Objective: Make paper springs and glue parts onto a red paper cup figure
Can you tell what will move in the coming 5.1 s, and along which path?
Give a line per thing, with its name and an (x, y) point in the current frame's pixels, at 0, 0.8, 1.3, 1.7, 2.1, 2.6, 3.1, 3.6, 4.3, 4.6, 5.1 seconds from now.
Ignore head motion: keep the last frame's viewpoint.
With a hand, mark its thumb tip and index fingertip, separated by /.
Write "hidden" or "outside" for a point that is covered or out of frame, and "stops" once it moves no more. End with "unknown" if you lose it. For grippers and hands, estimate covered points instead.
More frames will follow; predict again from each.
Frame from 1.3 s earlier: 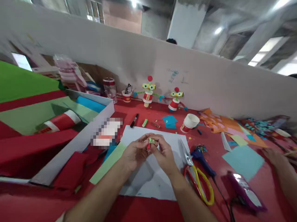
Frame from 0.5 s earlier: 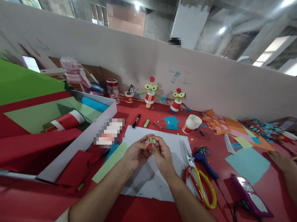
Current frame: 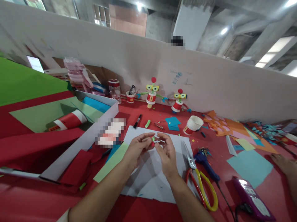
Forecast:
left hand: (155, 140)/(154, 134) (154, 140)/(154, 136) (153, 139)/(153, 135) (155, 140)/(154, 136) (157, 141)/(156, 135) (156, 143)/(157, 138) (156, 141)/(154, 136) (153, 141)/(149, 135) (154, 142)/(147, 138) (153, 144)/(145, 138) (155, 144)/(143, 140)
right hand: (157, 143)/(157, 135) (161, 140)/(157, 136) (157, 143)/(153, 141) (158, 141)/(156, 141) (158, 140)/(158, 140) (155, 142)/(153, 136) (155, 141)/(155, 137) (150, 145)/(152, 135) (153, 145)/(148, 139) stops

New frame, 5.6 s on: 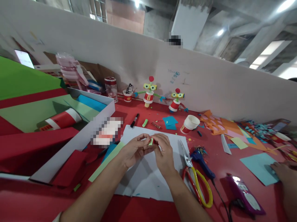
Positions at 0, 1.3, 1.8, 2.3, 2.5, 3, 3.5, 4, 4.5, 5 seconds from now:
blue hot glue gun: (200, 159) (200, 159) (200, 159) (200, 159) (199, 157) (179, 158) (168, 156) (165, 161) (161, 161) (167, 164)
left hand: (153, 139)/(148, 138) (150, 137)/(149, 135) (149, 138)/(148, 136) (148, 138)/(148, 135) (147, 136)/(147, 134) (149, 136)/(148, 133) (149, 136)/(148, 132) (148, 136)/(147, 131) stops
right hand: (156, 144)/(149, 138) (153, 141)/(149, 136) (152, 141)/(150, 132) (203, 168)/(200, 159) (204, 166)/(202, 158) (172, 167)/(167, 164) (161, 165)/(158, 165) (160, 170)/(158, 166) (156, 169)/(157, 162) (162, 171)/(164, 162)

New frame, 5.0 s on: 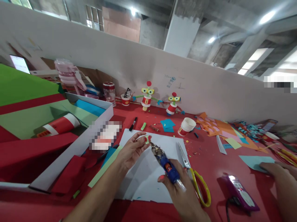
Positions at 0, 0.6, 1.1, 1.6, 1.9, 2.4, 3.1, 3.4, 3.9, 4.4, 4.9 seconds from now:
small green and red paper roll: (148, 140) (146, 139) (146, 138) (150, 138) (151, 139) (152, 139) (154, 140) (153, 140) (153, 140) (147, 138) (151, 141)
blue hot glue gun: (166, 164) (198, 157) (200, 160) stops
left hand: (147, 138)/(144, 133) (146, 136)/(141, 134) (146, 136)/(142, 133) (149, 138)/(146, 133) (149, 138)/(146, 133) (152, 141)/(151, 135) (154, 142)/(153, 136) (153, 143)/(151, 138) (154, 143)/(153, 137) (148, 138)/(146, 135) (152, 143)/(150, 139)
right hand: (162, 172)/(164, 164) (202, 161)/(202, 154) (144, 142)/(146, 137) (151, 142)/(151, 140) (150, 142)/(152, 140) (153, 142)/(154, 139) (154, 142)/(155, 138) (154, 142)/(153, 139) (154, 143)/(153, 140) (167, 133)/(163, 138) (152, 144)/(152, 143)

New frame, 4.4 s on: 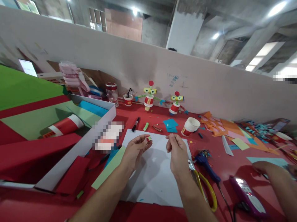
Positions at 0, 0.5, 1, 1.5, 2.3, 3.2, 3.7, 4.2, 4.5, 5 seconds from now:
small green and red paper roll: (149, 139) (153, 143) (155, 143) (156, 144) (153, 143) (157, 143) (155, 143) stops
left hand: (150, 139)/(149, 136) (154, 144)/(153, 141) stops
right hand: (170, 134)/(166, 139) (155, 146)/(155, 145) (159, 145)/(158, 145) (160, 143)/(159, 144) (157, 144)/(157, 145) (164, 143)/(162, 145) (158, 144)/(158, 144) (161, 144)/(161, 143) (156, 146)/(155, 144) (158, 145)/(156, 145)

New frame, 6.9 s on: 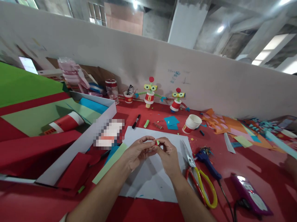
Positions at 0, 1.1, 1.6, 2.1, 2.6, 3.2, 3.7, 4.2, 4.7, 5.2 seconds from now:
left hand: (157, 143)/(153, 139) (156, 142)/(153, 139) (155, 143)/(150, 138) (156, 144)/(155, 137) (157, 142)/(156, 138) (155, 141)/(152, 138) (154, 143)/(150, 138) (156, 143)/(151, 137) (154, 142)/(150, 138) (154, 143)/(142, 138)

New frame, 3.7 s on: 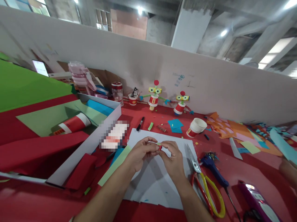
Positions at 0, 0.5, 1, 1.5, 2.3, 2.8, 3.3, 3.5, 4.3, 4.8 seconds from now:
small green and red paper roll: (159, 146) (160, 146) (160, 146) (159, 148) (161, 145) (161, 145) (161, 143) (161, 143) (155, 139) (154, 140)
scissors with red and yellow handles: (200, 177) (200, 177) (200, 177) (200, 177) (200, 177) (200, 177) (200, 177) (200, 177) (201, 177) (179, 172)
left hand: (160, 147)/(156, 142) (162, 147)/(156, 140) (160, 147)/(156, 142) (160, 147)/(148, 142) (160, 145)/(156, 140) (160, 145)/(152, 139) (163, 147)/(159, 141) (163, 146)/(160, 141) (154, 138)/(152, 136) (154, 138)/(151, 137)
right hand: (159, 149)/(158, 146) (160, 149)/(158, 146) (158, 148)/(157, 146) (156, 151)/(157, 143) (159, 148)/(159, 144) (160, 148)/(158, 144) (164, 145)/(162, 142) (163, 145)/(161, 143) (205, 190)/(203, 178) (175, 187)/(180, 167)

